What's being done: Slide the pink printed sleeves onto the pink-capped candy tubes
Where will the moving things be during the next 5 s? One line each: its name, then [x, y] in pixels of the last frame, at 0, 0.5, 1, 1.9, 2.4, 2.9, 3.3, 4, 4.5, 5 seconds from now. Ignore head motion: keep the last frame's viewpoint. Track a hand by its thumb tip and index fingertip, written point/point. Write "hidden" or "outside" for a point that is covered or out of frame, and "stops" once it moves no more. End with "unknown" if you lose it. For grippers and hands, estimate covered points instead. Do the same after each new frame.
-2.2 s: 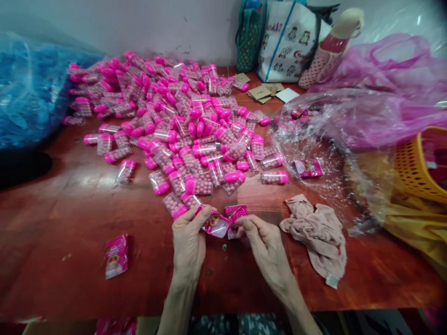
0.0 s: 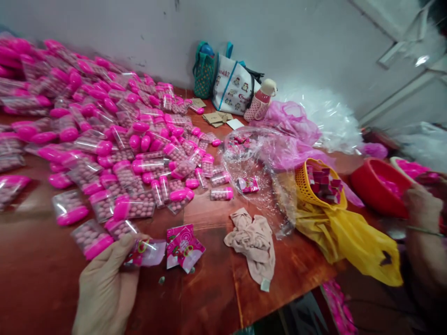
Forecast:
pink printed sleeve: [145, 252] [131, 263] [114, 254] [127, 264] [128, 251] [139, 232] [131, 241] [139, 231] [134, 239] [145, 227]
pink-capped candy tube: [221, 194] [216, 196] [215, 217] [157, 277] [156, 271] [163, 256] [161, 258] [160, 258] [161, 270] [165, 258]
left hand: [138, 236]/[132, 234] [117, 243]/[112, 243] [102, 234]/[97, 236] [116, 241]/[123, 244] [117, 239]/[124, 222] [143, 245]/[158, 240] [146, 242]/[154, 236] [147, 234]/[166, 231] [136, 247]/[160, 240] [148, 238]/[167, 235]

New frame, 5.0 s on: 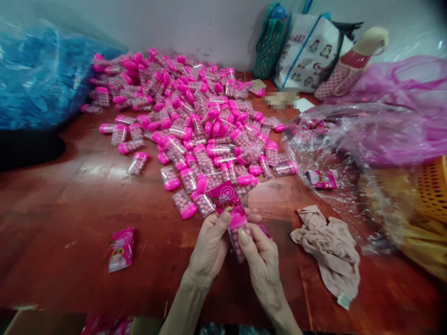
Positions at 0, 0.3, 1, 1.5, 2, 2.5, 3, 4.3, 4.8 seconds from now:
pink printed sleeve: [227, 202] [232, 205] [231, 201] [231, 201] [239, 199] [267, 203] [267, 201] [254, 194] [242, 207]
pink-capped candy tube: [239, 233] [239, 234] [241, 233] [239, 231] [241, 223] [257, 225] [256, 222] [250, 213] [249, 227]
left hand: [234, 212]/[247, 214] [241, 219]/[253, 219] [232, 209]/[246, 207] [232, 211]/[247, 206] [240, 216]/[255, 212] [260, 233]/[262, 234] [254, 225]/[257, 234] [249, 219]/[256, 221] [249, 221]/[253, 215]
right hand: [241, 232]/[233, 240] [238, 239]/[232, 238] [242, 230]/[236, 241] [241, 226]/[234, 237] [247, 227]/[236, 229] [268, 214]/[258, 212] [261, 222]/[252, 217] [248, 222]/[244, 217] [257, 234]/[246, 233]

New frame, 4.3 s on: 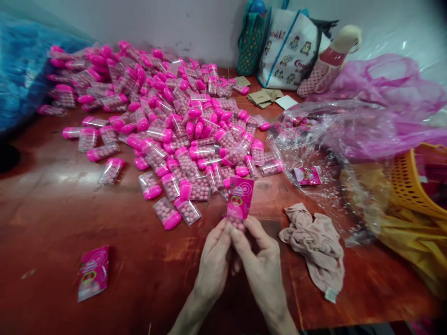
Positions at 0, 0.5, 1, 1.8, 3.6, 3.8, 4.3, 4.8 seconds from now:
pink printed sleeve: [239, 198] [223, 211] [226, 216] [221, 222] hidden [103, 267] stops
pink-capped candy tube: [236, 220] [230, 231] [235, 238] [227, 244] hidden [101, 272] stops
pink printed sleeve: hidden hidden hidden hidden [249, 241] [249, 241] [240, 236] [262, 214]
left hand: [234, 226]/[242, 227] [233, 230]/[238, 222] [246, 241]/[250, 236] [230, 233]/[249, 238] [163, 253]/[160, 240] [198, 247]/[198, 235] [231, 245]/[231, 232] [231, 237]/[231, 230]
right hand: [233, 230]/[230, 224] [241, 244]/[231, 243] [248, 263]/[237, 244] [231, 269]/[225, 241] [320, 222]/[314, 216] [284, 209]/[274, 197] [246, 229]/[250, 237] [265, 221]/[257, 226]

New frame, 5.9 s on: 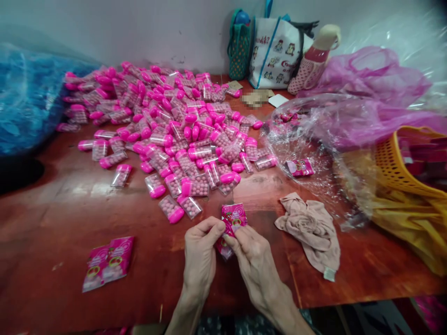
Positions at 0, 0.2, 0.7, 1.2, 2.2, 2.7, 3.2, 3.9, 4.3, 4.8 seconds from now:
pink printed sleeve: [225, 244] [224, 235] [223, 235] [221, 228] [181, 209] [176, 206] [181, 200] [190, 196] [189, 193] [194, 193]
pink-capped candy tube: [230, 177] [230, 177] [230, 177] [230, 177] [223, 189] [225, 177] [211, 219] [215, 217] stops
left hand: [225, 221]/[224, 228] [223, 220]/[220, 225] [218, 220]/[215, 227] [221, 225]/[217, 230] [170, 197]/[166, 197] [163, 191]/[159, 191] [168, 188]/[168, 191] [183, 189]/[187, 184] [196, 195]/[195, 195] [195, 198]/[198, 199]
right hand: [231, 234]/[231, 254] [223, 240]/[224, 247] [228, 230]/[226, 240] [233, 226]/[228, 242] [226, 195]/[209, 186] [217, 177]/[213, 177] [203, 215]/[198, 220] [204, 218]/[202, 204] [213, 214]/[212, 203] [215, 216]/[209, 204]

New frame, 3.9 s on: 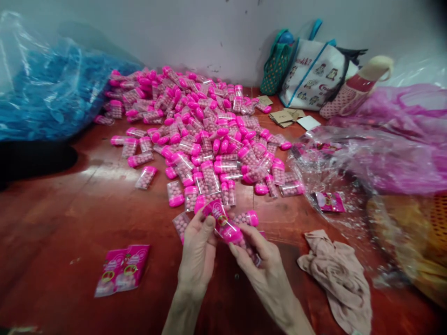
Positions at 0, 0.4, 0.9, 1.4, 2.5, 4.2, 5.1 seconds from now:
pink printed sleeve: [221, 220] [218, 215] [225, 217] [229, 216] stops
left hand: [216, 212]/[217, 204] [227, 220]/[225, 219] [227, 224]/[227, 225] [238, 232]/[238, 232] [225, 219]/[229, 225] unknown
right hand: [233, 247]/[231, 230] [241, 243]/[240, 230] [244, 247]/[238, 232] [245, 243]/[237, 233] [236, 249]/[231, 254] [236, 242]/[236, 257] [246, 247]/[241, 242]

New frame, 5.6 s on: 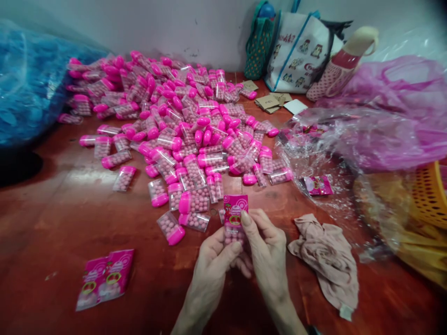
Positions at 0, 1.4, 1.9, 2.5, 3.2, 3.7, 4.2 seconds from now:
pink printed sleeve: [235, 214] [229, 236] [227, 244] [144, 295] [135, 305] [122, 303] [120, 319]
pink-capped candy tube: [235, 229] [231, 246] [228, 253] [145, 295] [135, 306] [121, 306] [118, 323]
beige cloth: [328, 256] [328, 256] [328, 256] [326, 250] [324, 246] [320, 245] [342, 270]
left hand: [245, 243]/[249, 239] [229, 226]/[233, 226] [228, 238]/[231, 234] [156, 285]/[160, 270] [140, 292]/[130, 268] [128, 295]/[116, 270] [240, 255]/[247, 243]
right hand: [245, 216]/[238, 229] [221, 263]/[217, 240] [223, 271]/[221, 242] unknown

